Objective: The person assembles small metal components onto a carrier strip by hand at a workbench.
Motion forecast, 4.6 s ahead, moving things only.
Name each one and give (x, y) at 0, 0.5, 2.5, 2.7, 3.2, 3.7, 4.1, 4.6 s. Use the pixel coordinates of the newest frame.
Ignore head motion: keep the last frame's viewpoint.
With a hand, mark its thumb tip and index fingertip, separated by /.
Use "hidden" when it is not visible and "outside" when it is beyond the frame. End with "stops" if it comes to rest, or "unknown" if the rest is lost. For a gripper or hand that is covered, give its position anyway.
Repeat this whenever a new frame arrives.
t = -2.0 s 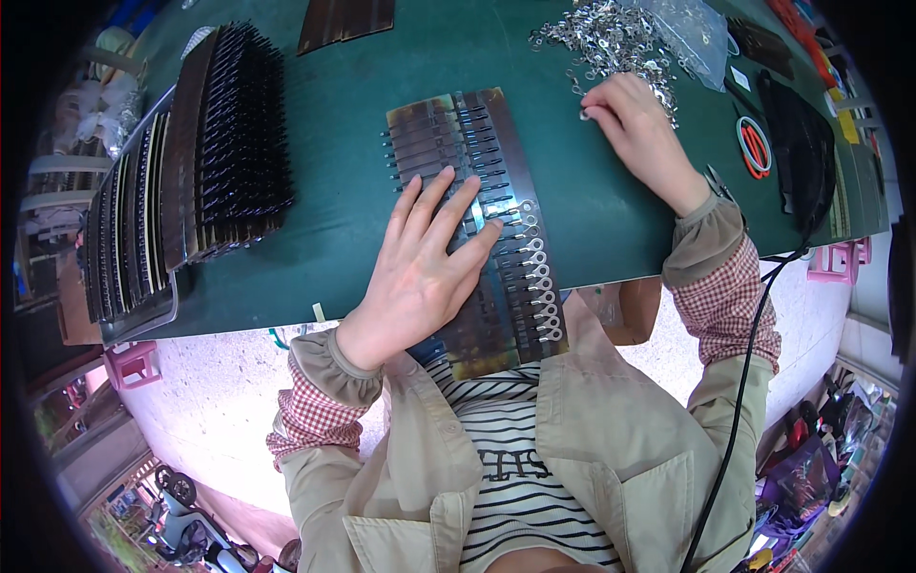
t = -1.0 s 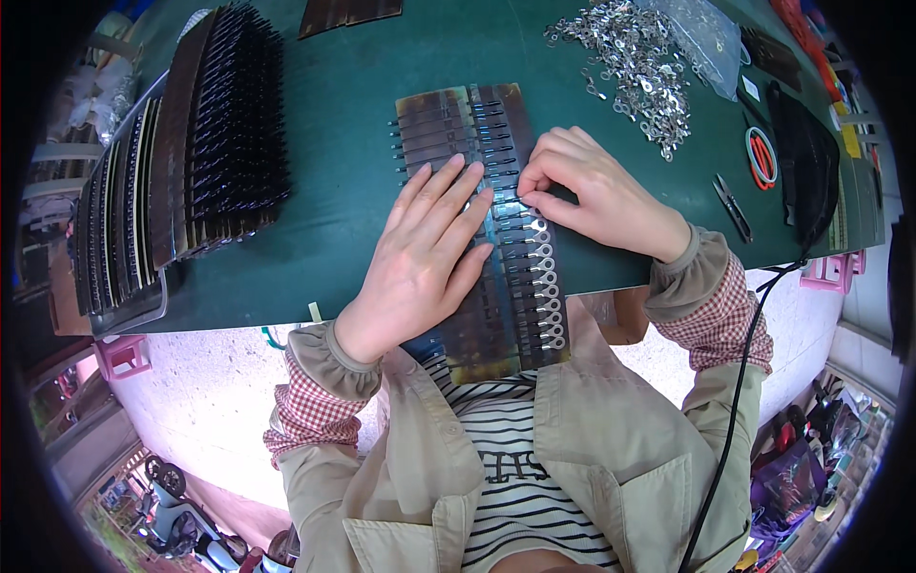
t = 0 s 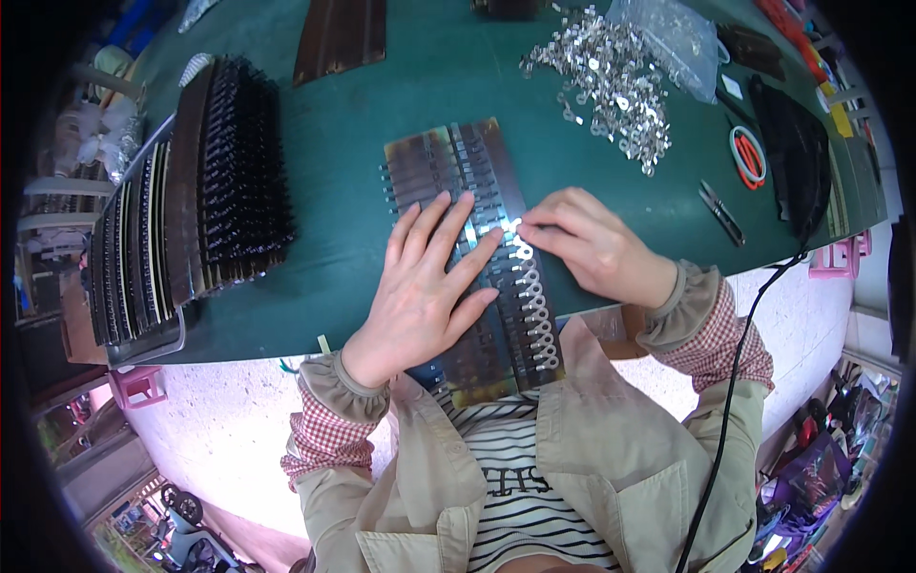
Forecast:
silver ring terminal: (514, 226) (508, 233) hidden (516, 245) stops
left hand: (486, 293)/(498, 234) (469, 281)/(465, 218) unknown
right hand: (555, 249)/(526, 231) (563, 137)/(549, 115) (517, 235)/(519, 227) (513, 234)/(517, 227) (554, 248)/(526, 230) (555, 251)/(527, 230) (557, 263)/(533, 239) (559, 267)/(532, 241)

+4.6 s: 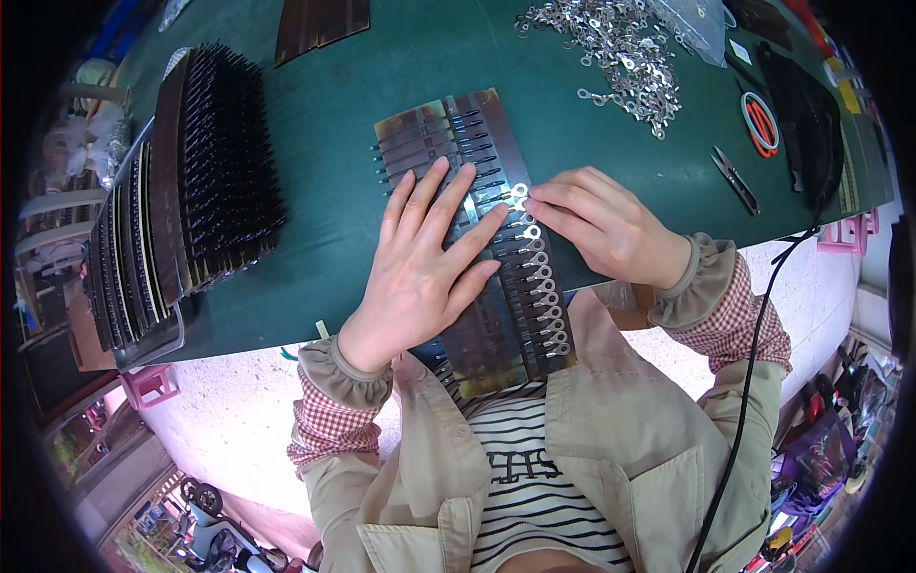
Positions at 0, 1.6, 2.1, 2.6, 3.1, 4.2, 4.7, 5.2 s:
right hand: (568, 230)/(538, 203) (565, 159)/(568, 151) (538, 190)/(541, 179) (528, 194)/(536, 185) (521, 196)/(523, 187) (573, 222)/(537, 196) (573, 228)/(538, 201) (570, 239)/(540, 215)

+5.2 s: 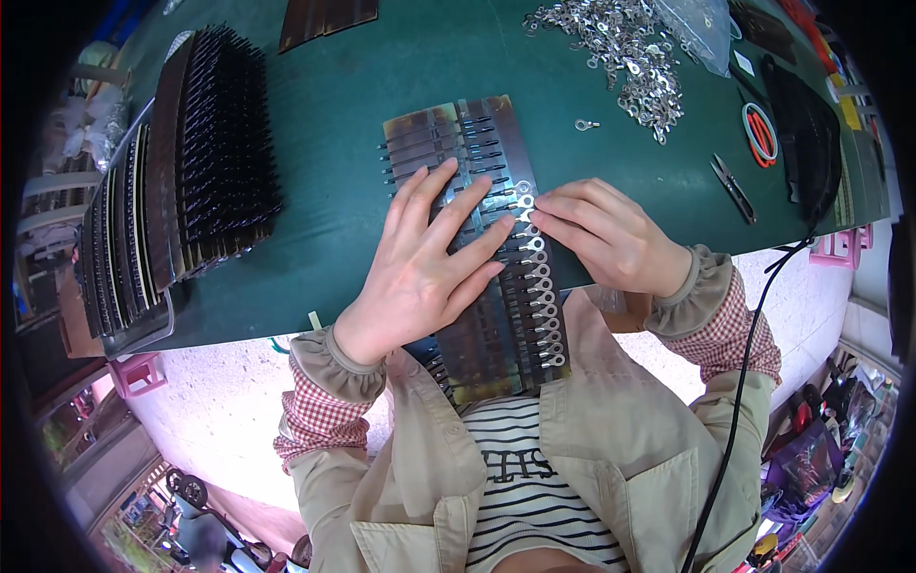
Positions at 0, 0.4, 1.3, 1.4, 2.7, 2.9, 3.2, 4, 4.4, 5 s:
silver ring terminal: (585, 125) (585, 125) (585, 125) (585, 125) (508, 187) (506, 187) (505, 187) (517, 183) stops
left hand: (491, 267)/(506, 224) (489, 262)/(504, 222) (478, 245)/(483, 187) (476, 237)/(475, 178) unknown
right hand: (567, 239)/(540, 213) (565, 239)/(537, 213) (577, 175)/(564, 148) (589, 127)/(582, 104) (521, 188)/(527, 176) (521, 188)/(526, 178) (517, 186)/(522, 177) (556, 208)/(527, 185) (561, 214)/(530, 185) (566, 224)/(532, 191)

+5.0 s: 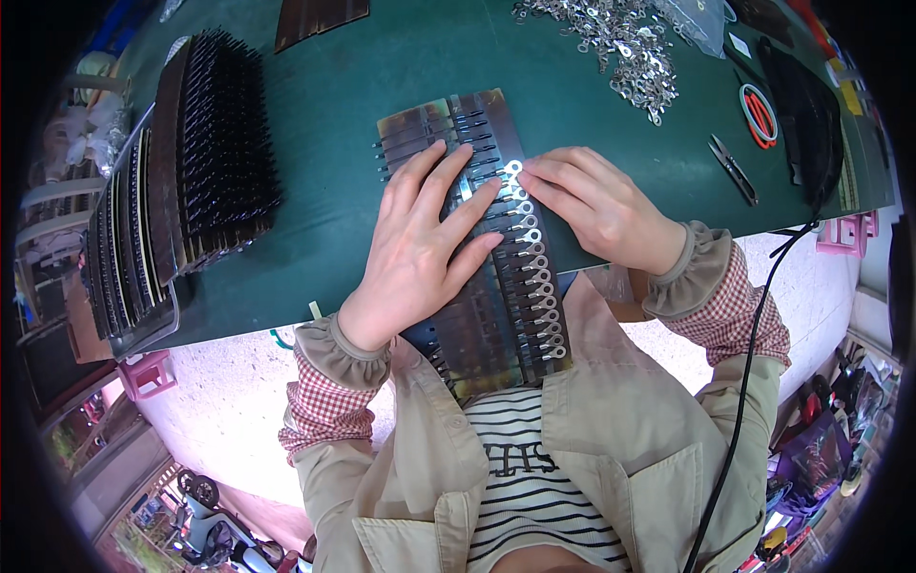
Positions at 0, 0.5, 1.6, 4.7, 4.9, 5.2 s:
left hand: (489, 237)/(494, 184) (483, 268)/(499, 226) (478, 250)/(476, 188) unknown
right hand: (563, 209)/(527, 176) (580, 252)/(544, 222) (596, 156)/(575, 127) (520, 167)/(525, 157) (514, 171)/(519, 159) (512, 169)/(517, 157)

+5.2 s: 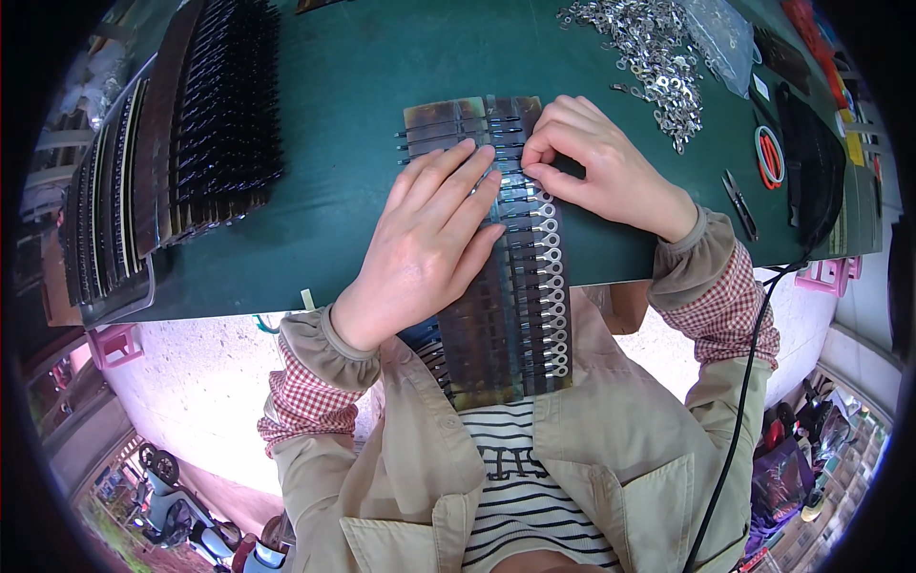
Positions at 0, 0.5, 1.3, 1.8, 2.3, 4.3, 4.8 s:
silver ring terminal: (625, 89) (625, 89) (625, 89) (625, 89) (625, 89) (526, 165) (530, 164)
left hand: (490, 229)/(497, 176) (498, 237)/(511, 170) (501, 237)/(516, 175) (500, 232)/(517, 171) (502, 229)/(511, 167) unknown
right hand: (533, 173)/(541, 161) (573, 197)/(546, 171) (577, 208)/(549, 175) (578, 208)/(548, 173) (574, 202)/(546, 171) (535, 168)/(540, 156) (543, 168)/(541, 158)

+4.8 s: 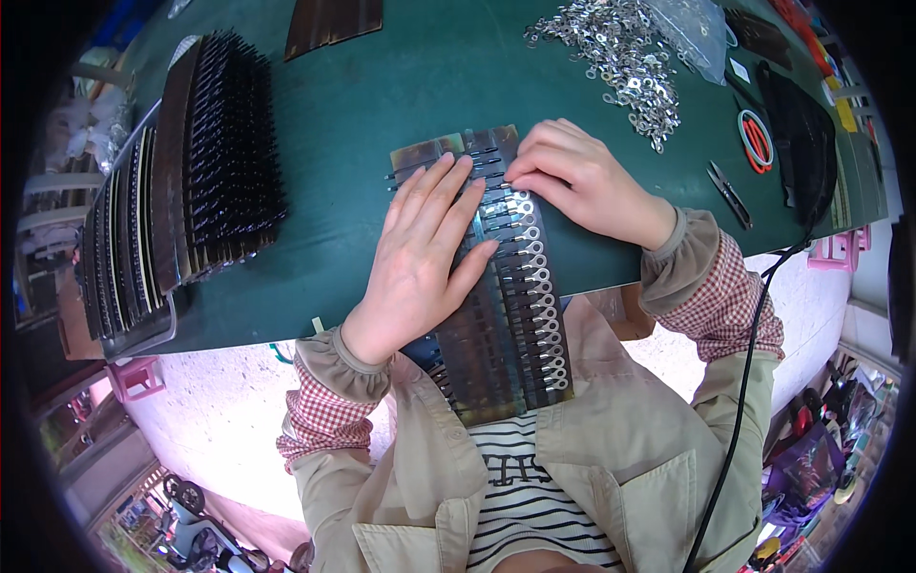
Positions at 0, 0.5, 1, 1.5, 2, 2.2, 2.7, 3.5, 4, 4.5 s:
silver ring terminal: (530, 233) (527, 235) (529, 230) (538, 234) (535, 239) (535, 239) (536, 239) (534, 241) (533, 241) (534, 251)
silver ring terminal: (525, 219) (524, 222) (526, 216) (534, 220) (532, 225) (532, 225) (532, 226) (530, 228) (530, 228) (531, 238)
silver ring terminal: (522, 206) (520, 209) (523, 204) (530, 208) (530, 213) (530, 213) (530, 213) (526, 215) (525, 216) (527, 225)
silver ring terminal: (510, 183) (515, 184) (510, 182) (518, 187) (518, 189) (518, 189) (518, 189) (516, 190) (516, 190) (522, 198)
silver ring terminal: hidden hidden hidden (597, 89) (568, 153) (556, 148) (530, 169) (509, 180) stops
right hand: (527, 185)/(523, 176) (553, 203)/(522, 185) (561, 194)/(530, 176) (610, 94)/(606, 87) (564, 149)/(565, 140) (563, 147)/(568, 139) (539, 167)/(547, 157) (524, 181)/(523, 174) (555, 195)/(525, 176) (555, 191)/(528, 173)

